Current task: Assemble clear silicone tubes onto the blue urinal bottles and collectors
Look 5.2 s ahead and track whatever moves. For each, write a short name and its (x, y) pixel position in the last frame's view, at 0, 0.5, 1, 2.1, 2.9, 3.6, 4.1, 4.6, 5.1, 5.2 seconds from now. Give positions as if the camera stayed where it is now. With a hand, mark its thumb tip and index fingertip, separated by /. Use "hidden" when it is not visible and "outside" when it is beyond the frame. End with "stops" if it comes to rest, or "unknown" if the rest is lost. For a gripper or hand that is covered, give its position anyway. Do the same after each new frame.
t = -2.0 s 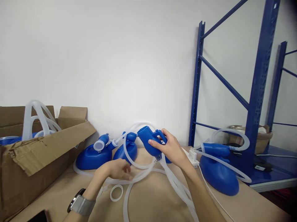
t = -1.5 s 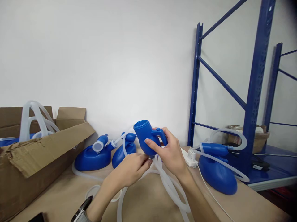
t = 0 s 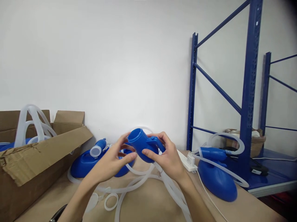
blue collector cup with handle: (143, 145) (115, 143) (108, 137) (100, 143) (123, 149) (125, 154) hidden (107, 156) (140, 177) (142, 177)
clear silicone tube with cap: (173, 188) (173, 183) (175, 176) (177, 178) (158, 185) (181, 179) (146, 186) (156, 184) (160, 182) (160, 182)
left hand: (136, 151)/(134, 136) (114, 132)/(114, 131) (100, 127)/(101, 127) (91, 136)/(93, 130) (112, 137)/(114, 135) (111, 136)/(113, 141) (108, 144)/(108, 148) (103, 136)/(101, 140) (132, 145)/(129, 154) (132, 145)/(129, 155)
right hand: (143, 149)/(148, 139) (152, 152)/(146, 142) (161, 165)/(156, 160) (158, 161)/(148, 145) (139, 155)/(134, 149) (129, 161)/(136, 161) (126, 171)/(143, 179) (140, 164)/(146, 170) (143, 182)/(139, 146) (141, 179)/(137, 153)

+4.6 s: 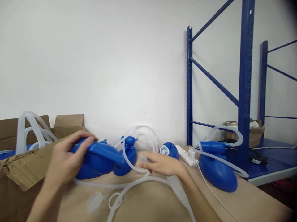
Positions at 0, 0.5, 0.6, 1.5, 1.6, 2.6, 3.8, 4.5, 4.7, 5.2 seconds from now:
blue collector cup with handle: (97, 158) (128, 175) (130, 174) (128, 199) (129, 204) (156, 205) stops
blue urinal bottle: (170, 152) (170, 152) (170, 152) (168, 154) (168, 155) (166, 172) (168, 171) stops
clear silicone tube with cap: (155, 179) (160, 177) (160, 177) (160, 177) (160, 177) (150, 197) (151, 195) (148, 193) (149, 191) (164, 194)
white plastic ring: (164, 150) (164, 150) (164, 150) (164, 150) (164, 150) (156, 168) stops
left hand: (100, 138)/(99, 142) (131, 144)/(129, 153) (131, 144)/(129, 154) (135, 179)/(133, 176) (137, 181)/(136, 178) (154, 177)/(155, 161) (158, 170)/(155, 180) (148, 158)/(152, 161) (157, 154)/(155, 159) (154, 153)/(154, 158)
right hand: (139, 162)/(146, 167) (143, 178)/(138, 144) (141, 176)/(136, 151) (169, 151)/(169, 145) (169, 155)/(168, 146) (153, 165)/(150, 160) (149, 152)/(158, 159) (151, 146)/(148, 148) (153, 145)/(149, 146) (155, 144)/(148, 150)

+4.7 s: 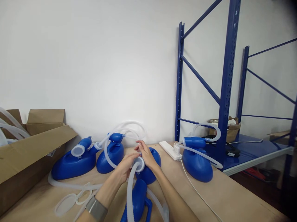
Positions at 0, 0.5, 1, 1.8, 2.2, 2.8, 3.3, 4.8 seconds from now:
clear silicone tube with cap: (130, 188) (144, 191) (144, 186) (117, 200) stops
white plastic ring: (139, 164) (140, 163) (141, 161) (138, 161) (140, 163) (140, 162) (140, 162) (136, 155)
left hand: (142, 151)/(141, 156) (139, 150)/(139, 155) (136, 147)/(137, 155) (128, 166)/(125, 166) (138, 168)/(140, 167) (138, 168)/(138, 165) (139, 168)/(139, 165) (137, 159)/(135, 160)
right hand: (139, 142)/(135, 143) (141, 141)/(135, 147) (136, 145)/(136, 149) (138, 148)/(134, 160) unknown

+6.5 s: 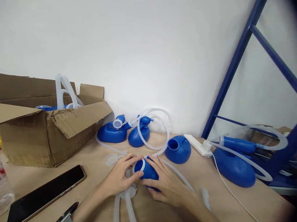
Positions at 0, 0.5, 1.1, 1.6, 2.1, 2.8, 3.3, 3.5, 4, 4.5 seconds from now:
blue collector cup with handle: (147, 173) (149, 171) (150, 166) (150, 174) (150, 178) (120, 149) (106, 165) (109, 164) (103, 167) (103, 167)
clear silicone tube with cap: (176, 171) (176, 171) (176, 171) (176, 171) (176, 171) (176, 171) (139, 210) (145, 199) (149, 187) (167, 164)
white plastic ring: (124, 161) (124, 161) (124, 161) (124, 161) (124, 161) (124, 161) (124, 161) (124, 161) (127, 160) (164, 140)
white plastic ring: (139, 166) (139, 169) (138, 164) (137, 171) (137, 179) (106, 148) (101, 161) (98, 165) (93, 177) (93, 177)
left hand: (143, 172)/(145, 158) (142, 173)/(143, 159) (139, 163)/(138, 153) (138, 172)/(141, 159) (145, 180)/(146, 165) (115, 139)/(113, 142) (102, 151)/(102, 153) (104, 141)/(106, 140) (125, 160)/(126, 165) (170, 141)/(166, 133)
right hand: (153, 188)/(140, 183) (149, 188)/(150, 165) (152, 179)/(155, 157) (151, 186)/(151, 162) (149, 191)/(147, 165) (146, 194)/(142, 170) (144, 212)/(133, 194) (147, 183)/(144, 184) (153, 176)/(154, 176) (171, 152)/(169, 150)

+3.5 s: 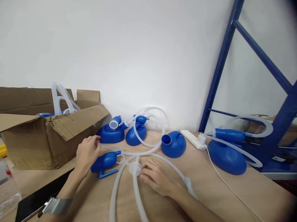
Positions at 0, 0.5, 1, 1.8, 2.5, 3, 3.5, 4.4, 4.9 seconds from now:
blue collector cup with handle: (106, 162) (101, 165) (101, 165) (101, 165) (101, 165) (104, 169) (107, 154) (134, 159) (154, 157)
blue urinal bottle: (174, 144) (174, 144) (175, 144) (177, 148) (175, 149) (181, 145) stops
clear silicone tube with cap: (136, 188) (143, 180) (162, 159) (162, 159) (162, 159) (162, 159) (157, 199) (159, 197) (159, 197)
white plastic ring: (121, 158) (125, 158) (158, 136) (167, 141) (166, 143) (168, 136) stops
white plastic ring: (94, 163) (90, 174) (90, 174) (90, 174) (90, 174) (91, 178) (104, 167) (144, 164) (157, 144)
left hand: (100, 142)/(102, 140) (122, 158)/(123, 162) (160, 136)/(157, 129) (170, 144)/(168, 139) (174, 148)/(172, 133) (112, 160)/(110, 149) (113, 141)/(106, 139) (120, 143)/(126, 148) unknown
right hand: (141, 176)/(139, 177) (146, 169)/(147, 170) (163, 146)/(162, 145) (167, 153)/(169, 139) (167, 151)/(168, 141) unknown

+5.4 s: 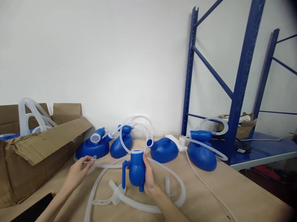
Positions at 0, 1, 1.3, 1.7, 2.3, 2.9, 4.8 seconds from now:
blue collector cup with handle: (137, 169) (136, 177) (139, 173) (139, 171) (138, 173) (137, 172) (75, 184)
clear silicone tube with cap: (144, 207) (144, 207) (144, 207) (144, 207) (144, 207) (144, 207) (129, 191)
white plastic ring: (137, 152) (134, 159) (138, 156) (138, 154) (137, 156) (137, 156) (75, 172)
translucent round lid with strap: (89, 165) (133, 157) (137, 154) (138, 152) (137, 154) (137, 153) (75, 171)
left hand: (94, 158)/(94, 162) (133, 160)/(135, 156) (130, 166)/(134, 151) (125, 162)/(127, 163) (129, 168)/(131, 165) (129, 168)/(130, 165) (136, 145)/(129, 139)
right hand: (145, 152)/(133, 156) (141, 156)/(135, 152) (145, 153)/(139, 151) (146, 152)/(141, 149) (145, 153)/(140, 150) (145, 155)/(141, 152) (135, 154)/(133, 149)

